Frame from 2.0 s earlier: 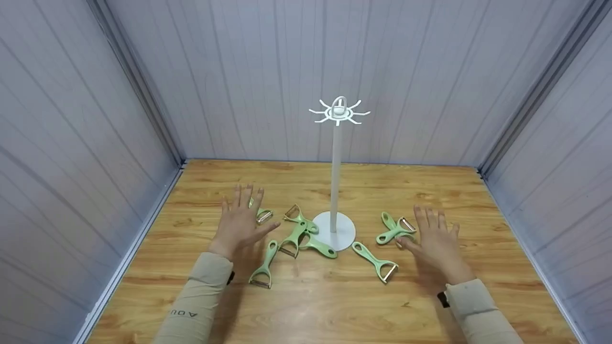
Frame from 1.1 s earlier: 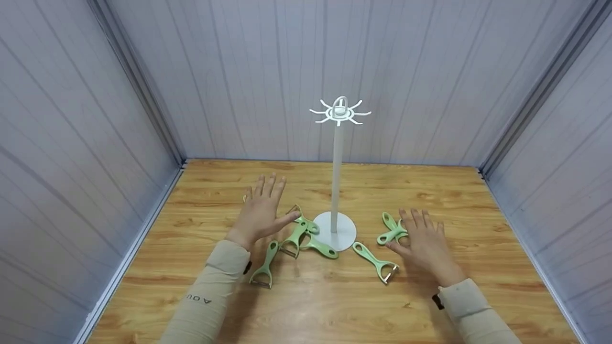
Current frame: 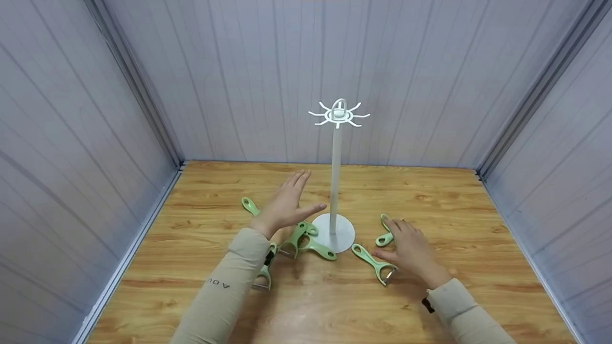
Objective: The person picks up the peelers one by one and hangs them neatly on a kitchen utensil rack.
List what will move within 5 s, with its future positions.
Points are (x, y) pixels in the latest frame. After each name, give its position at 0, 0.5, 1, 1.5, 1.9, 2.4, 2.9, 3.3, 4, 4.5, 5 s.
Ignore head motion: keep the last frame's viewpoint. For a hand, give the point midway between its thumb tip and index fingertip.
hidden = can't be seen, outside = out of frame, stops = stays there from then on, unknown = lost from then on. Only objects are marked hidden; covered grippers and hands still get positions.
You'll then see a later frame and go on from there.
light green Y-shaped peeler: (374, 263) (374, 263) (374, 263) (374, 263) (374, 263) (370, 262) (370, 260) (369, 259) (371, 247) (369, 241) (368, 234)
left hand: (314, 185) (321, 185) (331, 186) (336, 184) stops
right hand: (374, 233) (369, 239) (367, 247) (363, 254) (362, 263) (367, 264) (368, 261) (366, 258) (366, 245) (366, 237) (366, 229)

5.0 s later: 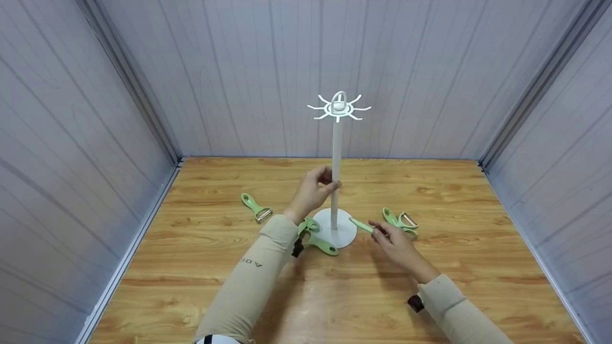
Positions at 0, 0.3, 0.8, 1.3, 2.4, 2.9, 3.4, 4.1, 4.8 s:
light green Y-shaped peeler: (370, 229) (373, 224) (375, 222) (374, 214) (369, 190) (366, 178) (364, 166) (360, 152) (347, 144)
right hand: (368, 224) (368, 223) (368, 218) (368, 211) (363, 191) (361, 179) (359, 168) (353, 154) (342, 144)

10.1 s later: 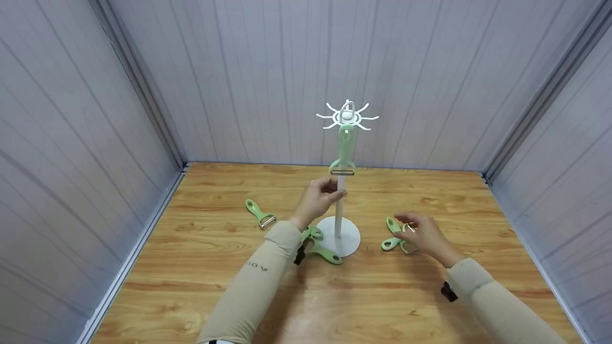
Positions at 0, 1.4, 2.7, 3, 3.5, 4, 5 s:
light green Y-shaped peeler: (396, 240) (399, 240) (402, 235) (403, 228) (402, 216) (403, 213) (397, 206)
right hand: (391, 222) (392, 240) (395, 235) (396, 227) (396, 216) (397, 210) (389, 201)

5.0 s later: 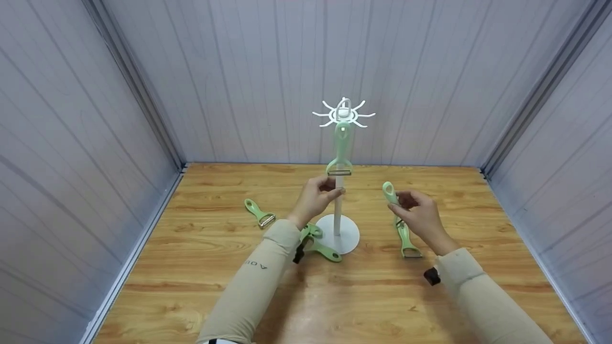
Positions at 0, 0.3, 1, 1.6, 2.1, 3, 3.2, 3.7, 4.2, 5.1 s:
light green Y-shaped peeler: (395, 203) (393, 199) (391, 192) (388, 186) (385, 179) (377, 164) (376, 161) (375, 152) (372, 150) (359, 149)
right hand: (388, 198) (386, 195) (385, 187) (383, 183) (380, 176) (372, 160) (371, 156) (369, 148) (365, 145) (359, 147)

